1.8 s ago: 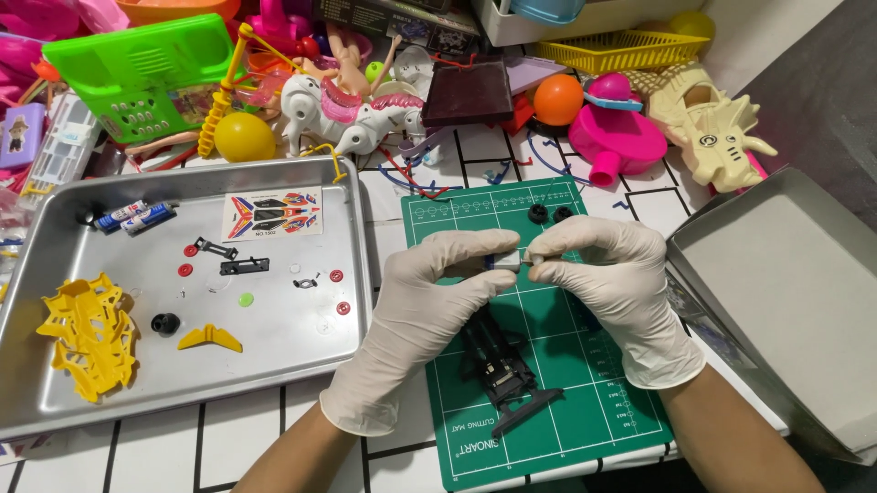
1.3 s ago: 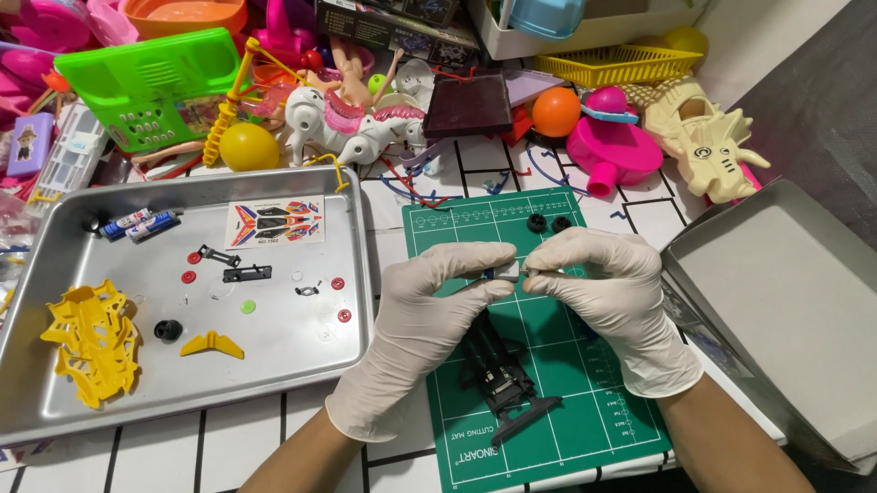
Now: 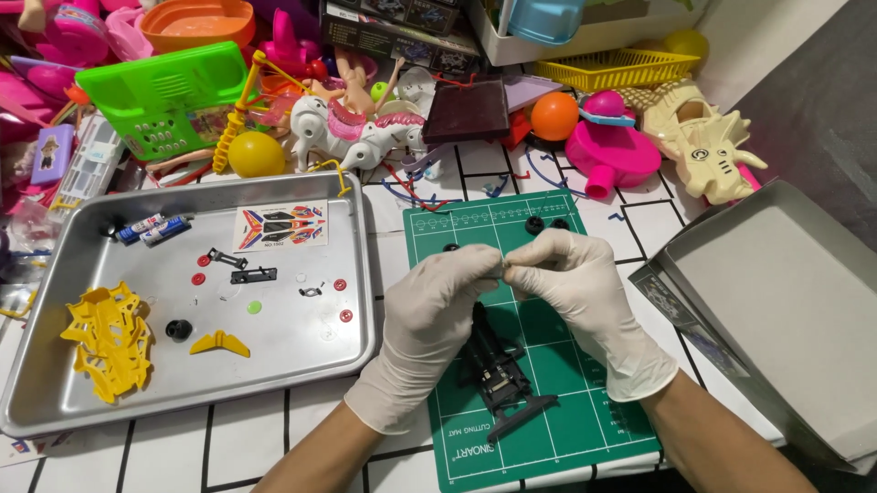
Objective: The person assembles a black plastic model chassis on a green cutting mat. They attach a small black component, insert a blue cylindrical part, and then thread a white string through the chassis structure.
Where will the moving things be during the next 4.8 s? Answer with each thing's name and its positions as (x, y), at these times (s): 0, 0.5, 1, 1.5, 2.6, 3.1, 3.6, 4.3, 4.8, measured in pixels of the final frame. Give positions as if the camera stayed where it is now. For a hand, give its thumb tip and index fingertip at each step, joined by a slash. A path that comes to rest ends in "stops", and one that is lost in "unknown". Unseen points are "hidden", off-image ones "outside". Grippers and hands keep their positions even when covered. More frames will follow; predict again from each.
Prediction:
small silver motor with blue end cap: (493, 273) (498, 270) (495, 268) (484, 254) (479, 253) (474, 252) (473, 256) (475, 265) (478, 269)
left hand: (486, 270)/(496, 248) (505, 272)/(504, 251) (498, 269)/(499, 240) (492, 259)/(477, 228) (482, 252)/(475, 232) (487, 250)/(475, 234) (485, 258)/(475, 247) (490, 266)/(478, 257) (491, 272)/(480, 258)
right hand: (500, 272)/(507, 260) (519, 278)/(522, 263) (509, 280)/(512, 265) (489, 276)/(491, 264) (485, 276)/(481, 281) (487, 275)/(480, 276) (490, 272)/(483, 281) (496, 274)/(482, 295) (496, 280)/(488, 298)

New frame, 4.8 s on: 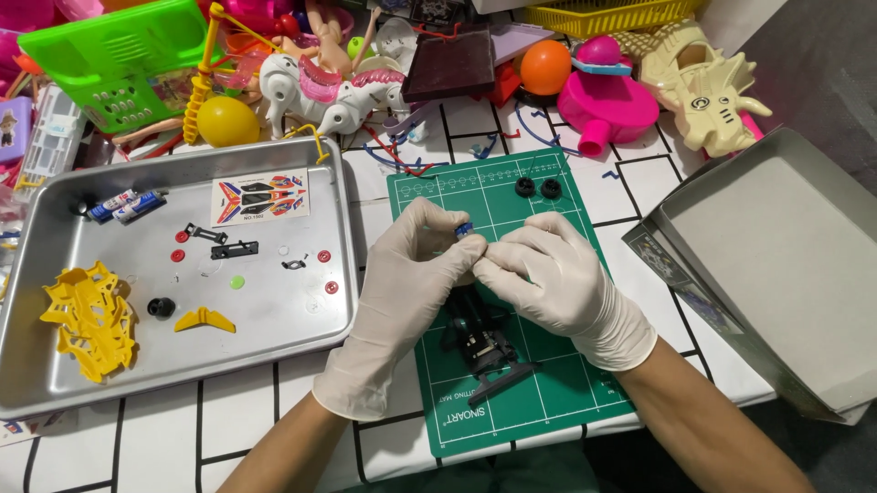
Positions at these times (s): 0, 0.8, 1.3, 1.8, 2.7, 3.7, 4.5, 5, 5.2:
small silver motor with blue end cap: (465, 233) (460, 240) (461, 234) (462, 232) (460, 233) (459, 229) (448, 213) (466, 228) (465, 230)
left hand: (478, 236)/(467, 221) (484, 241)/(465, 231) (475, 234)/(462, 226) (470, 232)/(457, 227) (476, 234)/(460, 228) (474, 229)/(458, 223) (467, 207)/(451, 199) (455, 206)/(470, 210) (453, 202)/(477, 211)
right hand: (481, 244)/(474, 263) (477, 249)/(474, 272) (489, 245)/(479, 275) (476, 251)/(472, 269) (475, 233)/(476, 266) (474, 242)/(472, 264) (470, 226)/(467, 230) (469, 239)/(471, 236) (466, 250)/(473, 234)

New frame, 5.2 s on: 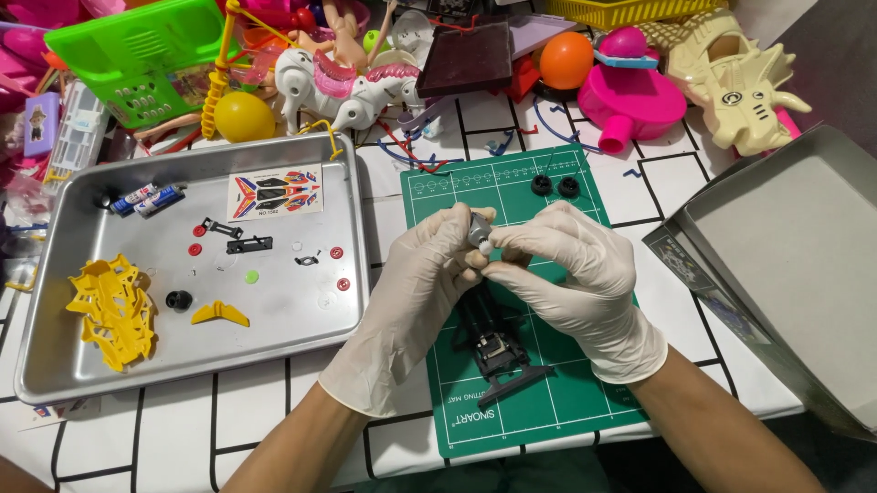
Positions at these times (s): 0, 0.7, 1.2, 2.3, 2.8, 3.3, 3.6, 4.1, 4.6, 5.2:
small silver motor with blue end cap: (478, 230) (493, 240) (503, 248) hidden (496, 249) (494, 246) stops
tiny white pinion gear: (486, 246) (492, 271) (499, 278) hidden hidden hidden hidden hidden hidden hidden
left hand: (466, 202)/(491, 211) (487, 219)/(492, 204) (508, 235)/(494, 217) (525, 253)/(536, 233) (518, 246)/(523, 218) (509, 239)/(503, 201) (511, 244)/(515, 214) (505, 241)/(493, 211) (503, 228)/(505, 203) (512, 249)/(506, 211)
right hand: (479, 252)/(486, 236) (476, 272)/(503, 189) (474, 280)/(491, 214) (476, 276)/(479, 231) (479, 265)/(478, 222) (476, 261)/(491, 219) (479, 264)/(486, 226) (471, 269)/(480, 216) (475, 271)/(484, 219) (476, 259)/(482, 217)

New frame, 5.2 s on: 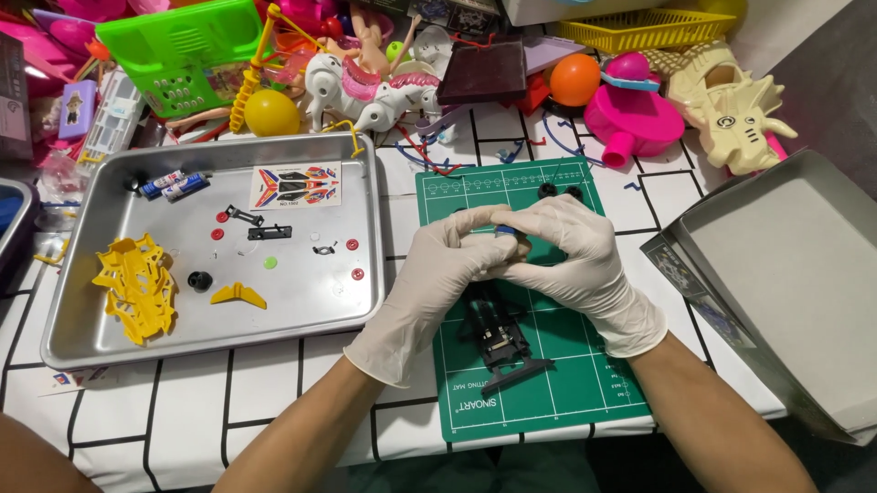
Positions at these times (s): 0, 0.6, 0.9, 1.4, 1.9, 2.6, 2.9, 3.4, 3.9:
left hand: (522, 244)/(517, 211) (525, 229)/(517, 203) (518, 233)/(512, 206) (518, 232)/(513, 210) (526, 233)/(518, 205) (520, 240)/(506, 204) (512, 231)/(503, 198) (498, 233)/(488, 200) (502, 255)/(494, 233)
right hand: (487, 254)/(496, 214) (499, 249)/(505, 206) (499, 248)/(501, 211) (497, 251)/(502, 211) (494, 250)/(494, 214) (489, 256)/(495, 217) (488, 256)/(493, 209) (492, 255)/(484, 218) (492, 269)/(486, 245)

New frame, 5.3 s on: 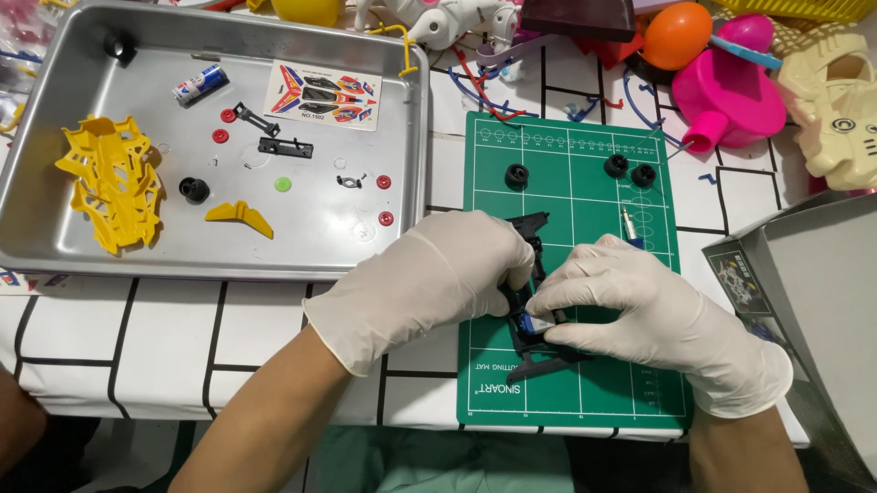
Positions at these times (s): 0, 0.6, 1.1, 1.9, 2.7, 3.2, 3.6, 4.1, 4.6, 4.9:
left hand: (487, 308)/(510, 293) (492, 311)/(513, 315) (495, 312)/(499, 320) (512, 326)/(517, 320) (538, 336)/(527, 316) (539, 335)/(524, 319) (539, 335)/(527, 321) (532, 335)/(524, 324) (507, 322)/(517, 311) (517, 327)/(519, 315)
right hand: (538, 337)/(532, 322) (532, 334)/(525, 321) (535, 327)/(530, 324) (528, 318)/(530, 325) (562, 322)/(549, 307) (552, 333)/(548, 319) (558, 327)/(546, 310) (554, 325)/(549, 306) (531, 330)/(546, 324) (538, 330)/(538, 317)

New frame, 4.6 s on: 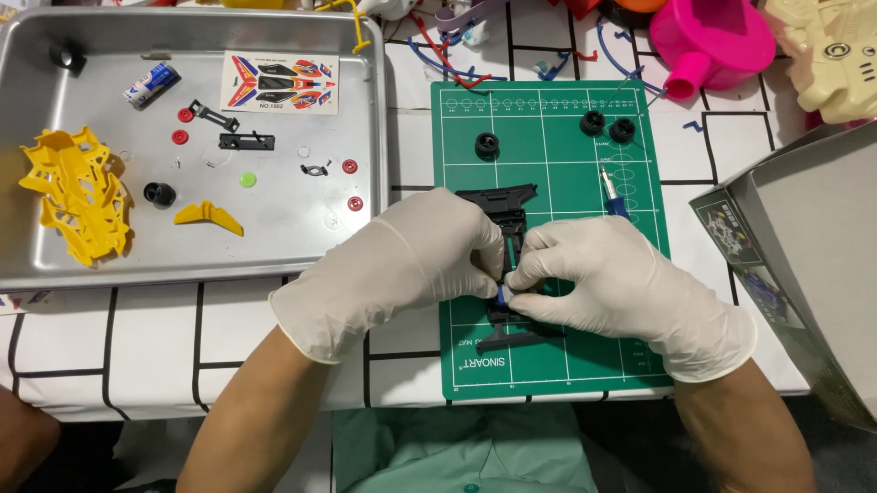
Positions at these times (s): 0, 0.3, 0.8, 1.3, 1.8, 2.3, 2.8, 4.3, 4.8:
left hand: (485, 296)/(496, 284) (494, 300)/(498, 288) (506, 298)/(502, 296) (502, 300)/(498, 296) (515, 274)/(503, 267) (248, 129)/(253, 116) (249, 185)/(255, 185) (501, 171)/(501, 158) (410, 124)/(414, 104)
right hand: (509, 302)/(523, 295) (514, 302)/(514, 288) (513, 292)/(514, 294) (528, 295)/(528, 295) (543, 271)/(535, 259) (575, 177)/(565, 160) (630, 134)/(622, 121) (626, 132)/(620, 119) (782, 91)/(792, 66)

